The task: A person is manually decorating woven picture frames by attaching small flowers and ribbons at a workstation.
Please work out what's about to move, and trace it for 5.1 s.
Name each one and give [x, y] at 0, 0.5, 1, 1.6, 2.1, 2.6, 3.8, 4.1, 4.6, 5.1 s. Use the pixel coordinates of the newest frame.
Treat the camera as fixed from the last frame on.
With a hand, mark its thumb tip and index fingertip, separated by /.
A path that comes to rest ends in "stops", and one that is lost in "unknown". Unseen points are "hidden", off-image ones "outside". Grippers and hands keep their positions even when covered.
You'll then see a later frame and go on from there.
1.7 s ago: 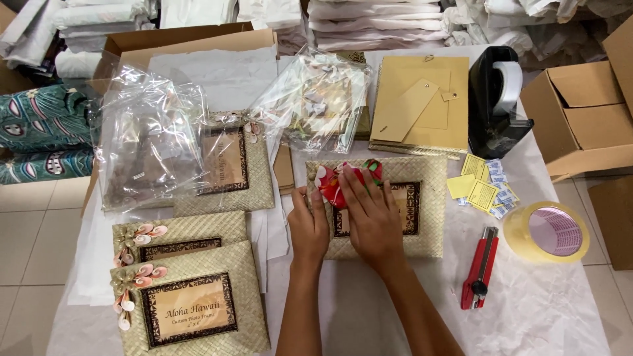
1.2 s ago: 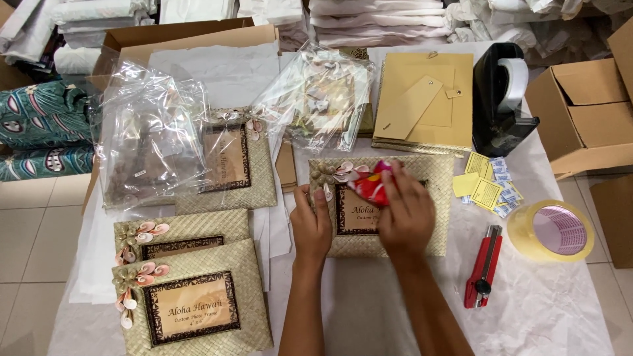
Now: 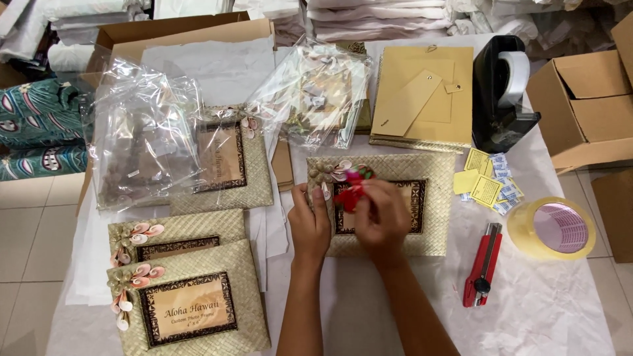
red floral cloth: [353, 191] [354, 178] [365, 177] [365, 166] [386, 169] [376, 174] [359, 176] [370, 174] [410, 172] [381, 165]
right hand: [363, 193]/[360, 189] [355, 188]/[345, 186] [378, 183]/[367, 184] [359, 184]/[352, 166] [393, 180]/[383, 174] [385, 185]/[373, 174] [361, 181]/[361, 167] [374, 178]/[372, 169] [424, 176]/[416, 167] [372, 177]/[370, 170]

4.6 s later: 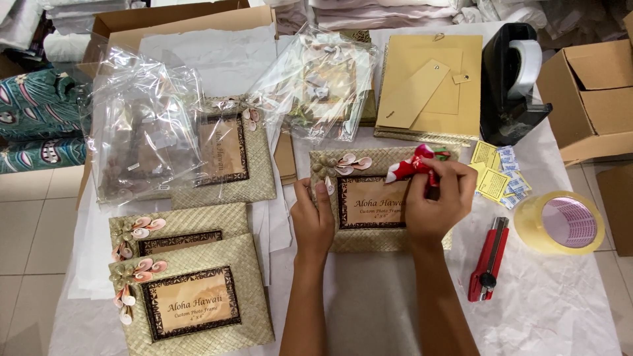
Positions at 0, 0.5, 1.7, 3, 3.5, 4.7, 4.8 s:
red floral cloth: [415, 165] [386, 158] [377, 165] [372, 163] [410, 158] [399, 152] [406, 151]
right hand: [430, 170]/[422, 160] [376, 170]/[375, 163] [365, 174]/[367, 162] [373, 172]/[367, 160] [414, 166]/[408, 154] [397, 170]/[387, 146] [408, 167]/[399, 143]

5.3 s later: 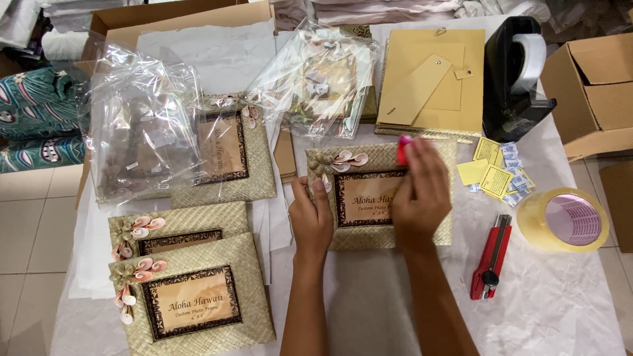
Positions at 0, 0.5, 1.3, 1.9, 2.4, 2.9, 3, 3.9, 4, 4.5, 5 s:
red floral cloth: [408, 151] [392, 158] [408, 153] [399, 156] [390, 155] [437, 151] [430, 152] [397, 158] [395, 159] [366, 184] [381, 171]
right hand: [414, 171]/[405, 147] [389, 167]/[386, 155] [407, 167]/[404, 154] [400, 173]/[392, 163] [380, 168]/[371, 158] [435, 162]/[432, 144] [422, 164]/[419, 147] [394, 172]/[391, 162] [392, 171]/[389, 159] [359, 181]/[352, 177] [379, 178]/[376, 171]

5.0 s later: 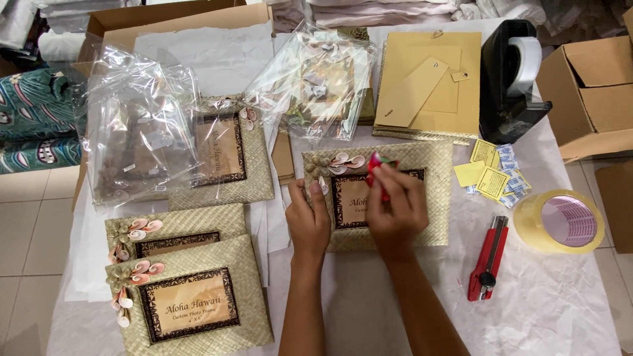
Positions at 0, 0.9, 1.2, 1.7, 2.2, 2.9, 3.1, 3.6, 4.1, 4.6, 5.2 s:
red floral cloth: [379, 172] [374, 173] [373, 171] [363, 176] [351, 174] [364, 174] [358, 173] [347, 176] [382, 169] [358, 173] [391, 161]
right hand: [377, 179]/[374, 172] [374, 181]/[370, 175] [370, 177]/[364, 171] [355, 179]/[351, 174] [345, 182]/[337, 176] [357, 179]/[351, 174] [353, 181]/[348, 174] [344, 185]/[338, 180] [373, 172]/[371, 163] [350, 182]/[344, 175] [386, 170]/[392, 155]

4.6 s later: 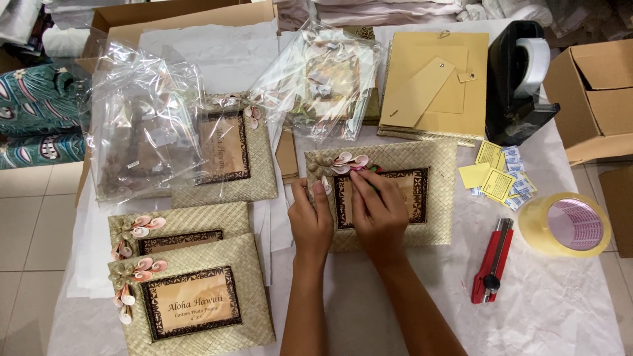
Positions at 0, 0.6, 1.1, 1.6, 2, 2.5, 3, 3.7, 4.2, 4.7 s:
red floral cloth: [364, 172] [398, 160] [369, 179] [358, 184] [398, 163] [383, 154] [367, 178] [357, 171] [378, 157] [354, 172]
right hand: [356, 181]/[350, 173] [392, 169]/[398, 154] [364, 177]/[364, 169] [352, 182]/[349, 170] [396, 168]/[406, 149] [373, 181]/[378, 152] [363, 183]/[361, 167] [363, 184]/[362, 174] [365, 177]/[379, 143] [330, 193]/[333, 159]

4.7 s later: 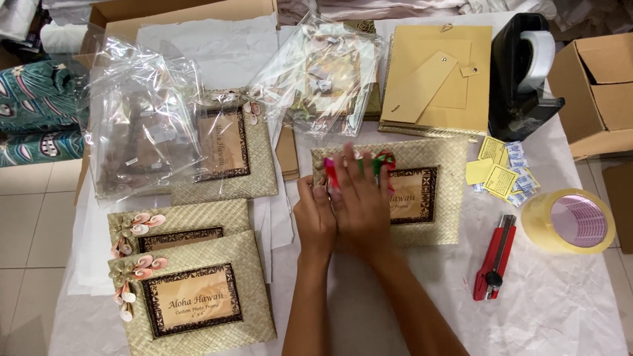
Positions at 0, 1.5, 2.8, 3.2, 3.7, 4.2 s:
red floral cloth: [356, 168] [359, 179] [329, 162] [333, 171] [321, 171] [329, 185]
left hand: [316, 187]/[322, 180] [308, 192]/[319, 181] [306, 195]/[320, 184] [304, 196]/[318, 183] [310, 192]/[314, 178] [316, 185]/[295, 158]
right hand: [331, 190]/[334, 155] [364, 180]/[366, 168] [322, 194]/[310, 173] [341, 190]/[327, 184] [332, 196]/[317, 178] [441, 152]/[440, 178]

